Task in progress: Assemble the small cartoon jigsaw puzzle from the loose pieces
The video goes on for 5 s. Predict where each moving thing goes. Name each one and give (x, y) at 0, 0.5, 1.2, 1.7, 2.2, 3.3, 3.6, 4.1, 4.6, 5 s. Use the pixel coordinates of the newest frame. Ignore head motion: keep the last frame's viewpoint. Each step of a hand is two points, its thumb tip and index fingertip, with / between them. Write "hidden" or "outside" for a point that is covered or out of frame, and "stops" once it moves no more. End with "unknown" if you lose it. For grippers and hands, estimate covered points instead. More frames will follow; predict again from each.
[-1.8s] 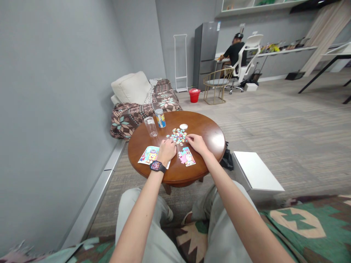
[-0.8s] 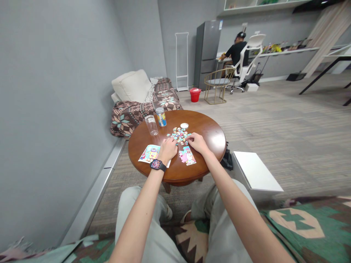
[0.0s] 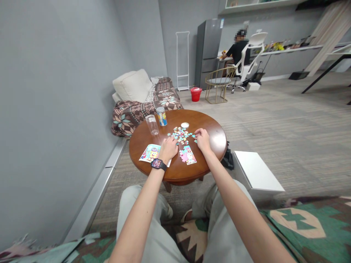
right hand: (199, 137)/(195, 134) (198, 137)/(194, 136) (194, 141)/(186, 143) (194, 140)/(188, 143) (194, 140)/(187, 143) (193, 138)/(188, 139) (193, 139)/(188, 140) (191, 141)/(187, 140) (192, 139)/(188, 140) (193, 138)/(189, 139)

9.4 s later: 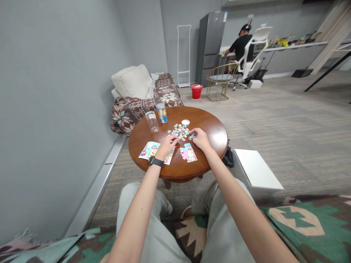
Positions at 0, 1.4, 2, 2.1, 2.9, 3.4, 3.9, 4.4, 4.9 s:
left hand: (178, 140)/(179, 142) (180, 145)/(178, 141) (181, 148)/(180, 143) (181, 147)/(180, 143) (178, 145)/(183, 148) (174, 143)/(178, 143) stops

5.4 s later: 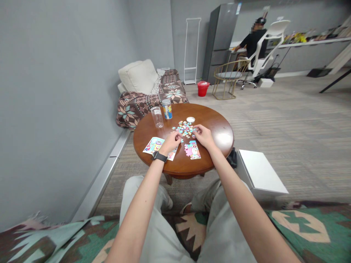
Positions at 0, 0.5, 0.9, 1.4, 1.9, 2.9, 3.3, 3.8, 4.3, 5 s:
right hand: (194, 132)/(191, 130) (195, 131)/(192, 131) (196, 133)/(194, 128) (194, 133)/(193, 130) (194, 133)/(193, 130) (194, 133)/(193, 130) (196, 134)/(193, 130) (194, 133)/(192, 130) (193, 132)/(190, 132) (189, 136)/(186, 138)

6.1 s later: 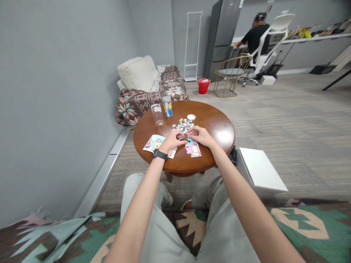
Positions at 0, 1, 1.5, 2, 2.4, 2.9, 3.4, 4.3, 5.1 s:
left hand: (187, 142)/(184, 139) (187, 142)/(184, 139) (187, 142)/(183, 139) (187, 142)/(185, 139) (187, 142)/(184, 139) (186, 138)/(185, 139) (178, 134)/(178, 136) (178, 136)/(180, 137) (171, 133)/(172, 131)
right hand: (187, 137)/(188, 133) (189, 137)/(188, 134) (194, 133)/(191, 131) (192, 139)/(187, 137) (191, 135)/(189, 133) (188, 136)/(190, 134) (203, 129)/(199, 127) unknown

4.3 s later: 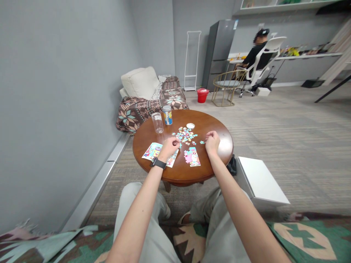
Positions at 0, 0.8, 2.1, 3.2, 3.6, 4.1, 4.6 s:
left hand: (178, 145)/(180, 145) (171, 141)/(172, 139) (177, 143)/(181, 139) (177, 144)/(180, 140) (177, 146)/(180, 141) (180, 147)/(181, 147) (177, 146)/(181, 145)

